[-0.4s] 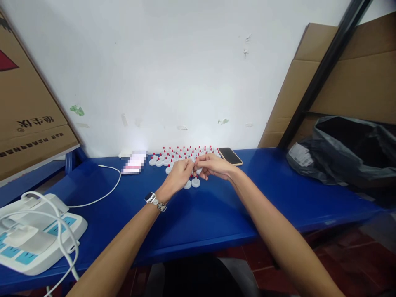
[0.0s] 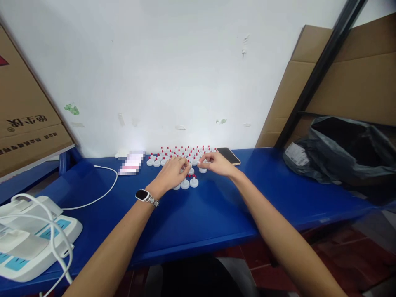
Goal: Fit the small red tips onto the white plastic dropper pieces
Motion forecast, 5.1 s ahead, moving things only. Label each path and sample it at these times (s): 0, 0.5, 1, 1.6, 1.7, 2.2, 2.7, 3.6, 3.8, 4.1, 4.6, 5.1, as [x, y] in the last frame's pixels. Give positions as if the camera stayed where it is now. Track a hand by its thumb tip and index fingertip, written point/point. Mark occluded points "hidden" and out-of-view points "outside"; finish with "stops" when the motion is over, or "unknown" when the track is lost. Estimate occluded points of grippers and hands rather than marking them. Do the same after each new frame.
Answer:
white plastic dropper piece: [203, 169] [199, 175] stops
white plastic dropper piece: hidden [179, 177] [173, 176] [169, 169] hidden hidden hidden hidden hidden hidden hidden hidden
white plastic dropper piece: hidden hidden hidden hidden hidden [188, 164] [186, 164] [186, 163] [197, 159] [187, 165] [173, 167] [168, 178]
left hand: [191, 167]/[187, 171] [182, 171]/[181, 171] [175, 171]/[174, 173] [174, 166]/[175, 166] [174, 166]/[176, 167] [172, 162]/[173, 164] [184, 161]/[183, 166] [181, 155]/[182, 167] [175, 155]/[174, 166] [185, 167]/[185, 170] [177, 171]/[176, 166] [172, 182]/[173, 176]
right hand: [198, 167]/[201, 166] [201, 176]/[198, 175] [195, 175]/[195, 173] [196, 169]/[196, 171] [197, 166]/[197, 168] [188, 159]/[190, 160] [185, 165]/[184, 160] [189, 162]/[185, 162] [197, 159]/[195, 158] [188, 163]/[190, 162] [183, 163]/[182, 163] [184, 164]/[184, 169]

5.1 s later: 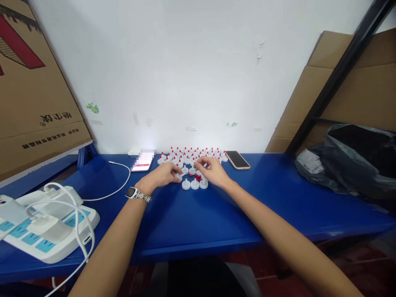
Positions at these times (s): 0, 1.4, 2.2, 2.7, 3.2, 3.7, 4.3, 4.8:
white plastic dropper piece: hidden [187, 162] [203, 159] [190, 164] [184, 162] [180, 173] hidden hidden
left hand: [182, 181]/[183, 175] [185, 158]/[183, 160] [181, 152]/[179, 162] [193, 167]/[193, 164] [183, 160]/[183, 162] [180, 170]/[181, 172] [181, 171]/[181, 171] [190, 159]/[186, 162]
right hand: [195, 164]/[195, 168] [192, 165]/[192, 157] [201, 156]/[201, 155] [193, 165]/[192, 163] [191, 166]/[195, 158] [193, 165]/[194, 164] [180, 163]/[181, 162] [188, 165]/[186, 163]

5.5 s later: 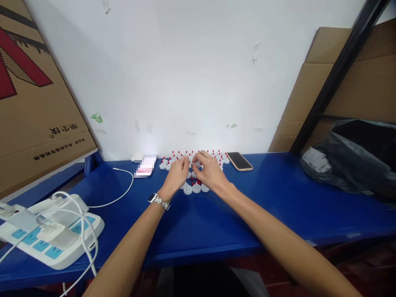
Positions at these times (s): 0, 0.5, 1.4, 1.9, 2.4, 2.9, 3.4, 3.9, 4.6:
white plastic dropper piece: [195, 164] [192, 166] [183, 163] [181, 171] hidden hidden hidden hidden hidden
white plastic dropper piece: hidden hidden hidden hidden [188, 161] [194, 167] [191, 168] [202, 158] [193, 166]
left hand: [186, 156]/[185, 168] [191, 172]/[191, 170] [181, 160]/[182, 162] [181, 167]/[181, 170] [182, 167]/[183, 167] [193, 165]/[190, 170] [188, 162]/[187, 171] [176, 152]/[173, 165] [192, 166]/[192, 167]
right hand: [198, 164]/[195, 164] [197, 163]/[196, 162] [192, 164]/[193, 159] [194, 158]/[194, 159] [189, 156]/[189, 157] [191, 168]/[189, 164] [190, 168]/[188, 167] [199, 163]/[198, 160] [191, 169]/[193, 166]

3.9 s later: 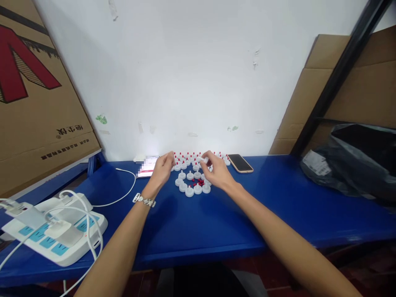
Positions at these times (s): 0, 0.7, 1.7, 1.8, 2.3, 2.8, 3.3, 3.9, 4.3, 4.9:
white plastic dropper piece: [204, 160] [195, 168] [188, 171] hidden hidden hidden hidden hidden hidden hidden
white plastic dropper piece: hidden hidden hidden [194, 163] [198, 167] [206, 162] [199, 166] hidden hidden hidden
left hand: [178, 154]/[176, 166] [194, 167]/[194, 169] [188, 163]/[188, 165] [189, 163]/[190, 164] [195, 166]/[195, 171] [195, 171]/[194, 173] [190, 169]/[191, 172] [187, 167]/[187, 171] [188, 167]/[188, 170] [195, 166]/[193, 172]
right hand: [201, 164]/[200, 162] [193, 170]/[194, 167] [195, 163]/[198, 163] [195, 160]/[196, 161] [196, 169]/[195, 166] [204, 162]/[205, 160] [200, 163]/[200, 163] [197, 158]/[197, 159] [196, 155]/[196, 155] [197, 170]/[195, 166]

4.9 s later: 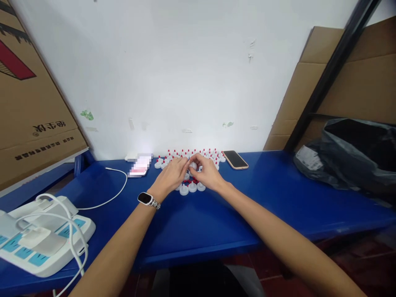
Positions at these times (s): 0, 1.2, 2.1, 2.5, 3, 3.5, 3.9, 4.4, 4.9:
white plastic dropper piece: [192, 166] [192, 165] [197, 161] [185, 170] hidden hidden hidden hidden hidden
white plastic dropper piece: hidden hidden hidden hidden hidden [188, 157] [187, 156] [179, 155] [179, 161]
left hand: [189, 164]/[188, 170] [187, 157]/[186, 167] [190, 170]/[190, 171] [176, 170]/[176, 172] [176, 167]/[177, 166] [189, 161]/[189, 154] [189, 156]/[189, 161] [181, 156]/[179, 157] [183, 165]/[180, 160]
right hand: [191, 168]/[189, 164] [194, 162]/[191, 163] [196, 160]/[195, 159] [187, 161]/[187, 163] [182, 154]/[183, 155] [192, 153]/[193, 164] [193, 151]/[195, 165] [192, 166]/[200, 173] [182, 158]/[183, 159]

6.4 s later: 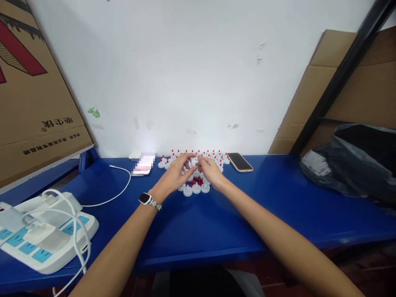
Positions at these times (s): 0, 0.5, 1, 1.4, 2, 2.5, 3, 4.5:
white plastic dropper piece: [194, 161] [190, 161] [186, 167] [185, 157] hidden hidden hidden hidden
white plastic dropper piece: hidden hidden hidden hidden hidden [174, 161] [192, 159] [171, 174]
left hand: [196, 167]/[196, 157] [188, 154]/[188, 166] [191, 171]/[189, 165] [183, 167]/[181, 162] [167, 169]/[168, 172] [173, 167]/[170, 165] [193, 166]/[193, 155] [174, 176]/[172, 173]
right hand: [197, 154]/[200, 167] [197, 153]/[200, 167] [194, 168]/[195, 172] [188, 155]/[188, 157] [181, 159]/[182, 160] [174, 156]/[177, 159] [194, 153]/[197, 166] [180, 161]/[181, 165]

